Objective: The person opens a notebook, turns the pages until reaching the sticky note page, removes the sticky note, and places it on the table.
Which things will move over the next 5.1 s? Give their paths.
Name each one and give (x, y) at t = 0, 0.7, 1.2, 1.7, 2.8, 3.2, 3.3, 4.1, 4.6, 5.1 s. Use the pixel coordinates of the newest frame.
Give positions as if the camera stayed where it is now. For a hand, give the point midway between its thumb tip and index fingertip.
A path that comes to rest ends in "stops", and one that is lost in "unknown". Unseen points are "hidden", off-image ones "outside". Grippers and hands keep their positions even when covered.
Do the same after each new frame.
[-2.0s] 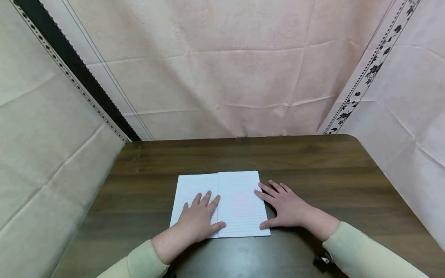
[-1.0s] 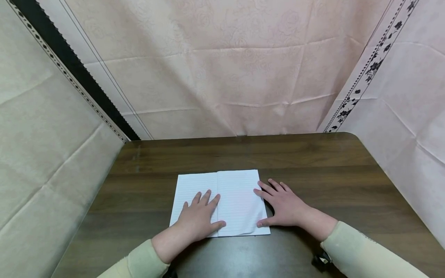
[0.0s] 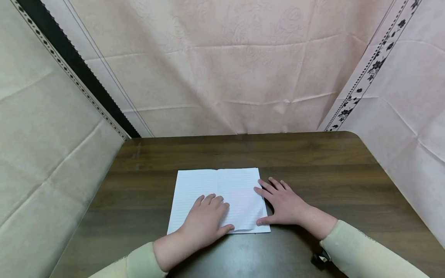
left hand: (228, 217) (237, 226) (240, 222) (242, 221) (240, 219) (234, 211) (231, 208) (194, 203) (178, 210) (170, 218)

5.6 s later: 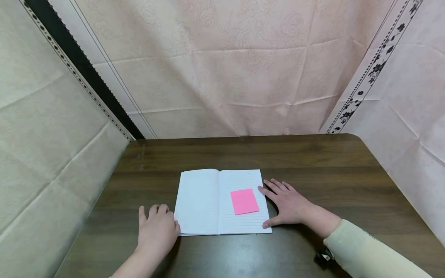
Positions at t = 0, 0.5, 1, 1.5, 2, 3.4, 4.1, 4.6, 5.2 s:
pink sticky note: (244, 202) (244, 202) (244, 202) (244, 202) (244, 202) (244, 202) (244, 202) (235, 200) (234, 199)
left hand: (171, 223) (171, 230) (170, 226) (185, 211) (216, 198) stops

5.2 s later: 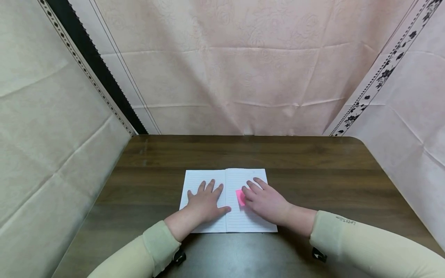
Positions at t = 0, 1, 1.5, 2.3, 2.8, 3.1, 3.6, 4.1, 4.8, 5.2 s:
pink sticky note: (241, 198) (247, 189) (252, 186) (263, 179) (273, 173) (278, 173) (284, 173) (285, 175) (285, 180) (283, 181)
right hand: (249, 201) (249, 190) (255, 189) (266, 176) (275, 168) (280, 169) (287, 172) (288, 177) (287, 186) (278, 184)

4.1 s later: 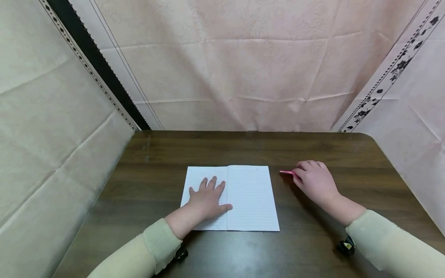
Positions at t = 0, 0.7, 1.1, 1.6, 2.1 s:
pink sticky note: (289, 173) (289, 178) (287, 179) (287, 180) (290, 182)
right hand: (292, 175) (291, 184) (281, 183) (277, 182) (279, 187)

